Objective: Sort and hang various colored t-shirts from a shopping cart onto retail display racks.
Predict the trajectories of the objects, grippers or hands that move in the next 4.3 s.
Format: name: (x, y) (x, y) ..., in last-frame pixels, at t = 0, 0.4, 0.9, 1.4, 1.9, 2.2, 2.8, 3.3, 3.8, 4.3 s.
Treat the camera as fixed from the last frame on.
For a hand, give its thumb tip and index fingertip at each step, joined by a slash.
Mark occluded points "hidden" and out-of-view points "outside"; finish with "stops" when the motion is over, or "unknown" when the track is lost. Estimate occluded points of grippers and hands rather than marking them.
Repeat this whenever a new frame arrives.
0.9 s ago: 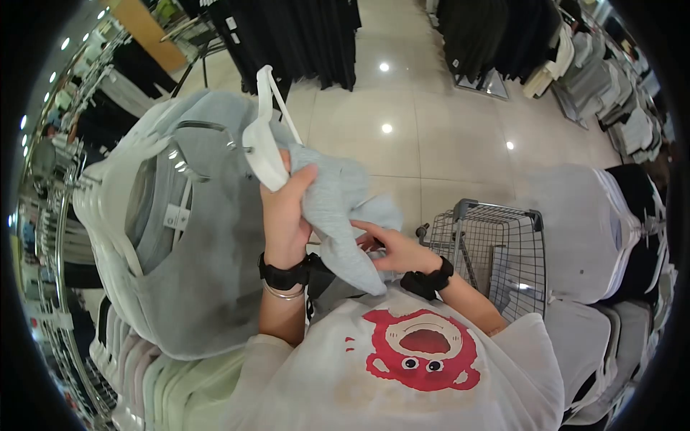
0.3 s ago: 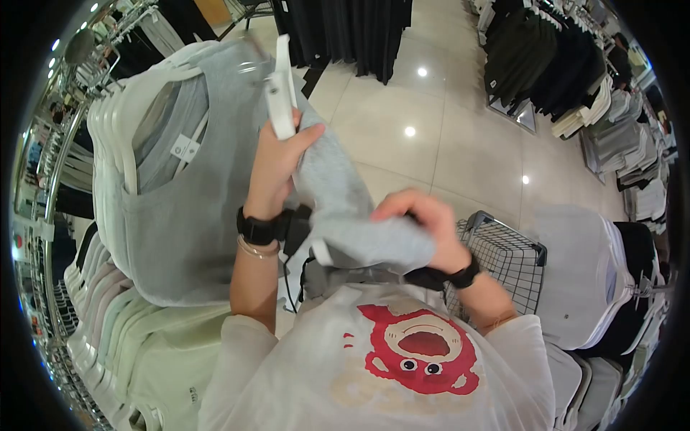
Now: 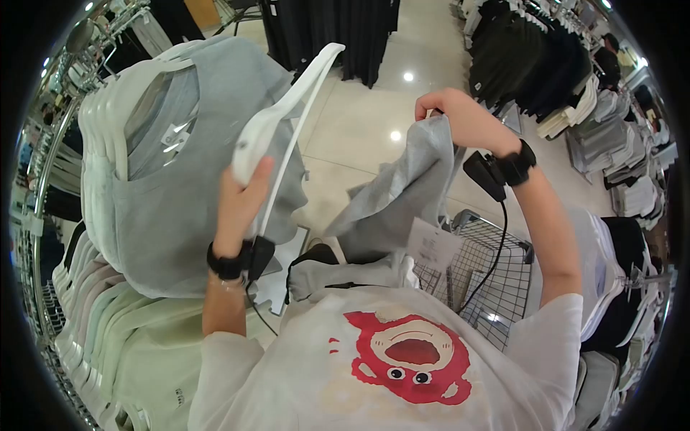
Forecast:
white plastic hanger: (259, 140) (280, 232) (295, 224) (296, 213) (274, 117) (320, 34) (347, 54) (413, 57) (405, 142) (239, 90)
light gray t-shirt: (401, 199) (418, 159) (399, 120) (386, 155) (337, 164) (339, 155) (350, 183) (375, 179) (313, 208) (262, 194)
left hand: (271, 166)/(268, 174) (277, 265)/(266, 257) (313, 255)/(288, 246) (318, 226)/(294, 230) (274, 141)/(248, 133) (251, 182)/(245, 179) (279, 187)/(271, 177) (301, 195)/(287, 183) (221, 200)/(210, 189) (197, 204)/(164, 187)
right hand: (425, 129)/(427, 123) (424, 84)/(426, 78) (425, 31)/(426, 30) (394, 43)/(394, 33) (337, 112)/(313, 80) (362, 71)/(363, 33) (374, 103)/(388, 73) (428, 106)/(438, 73) (439, 146)/(443, 130) (271, 95)/(289, 68)

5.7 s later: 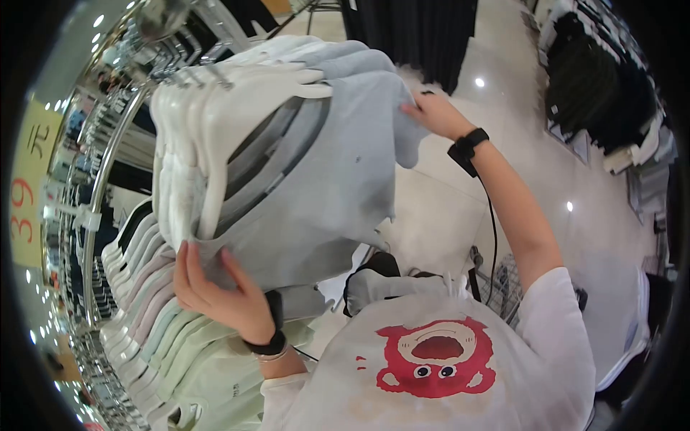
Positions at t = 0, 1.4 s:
light gray t-shirt: (318, 194) (320, 162)
left hand: (227, 251)/(203, 242) (431, 190)/(424, 191)
right hand: (408, 115)/(406, 97) (515, 262)/(524, 257)

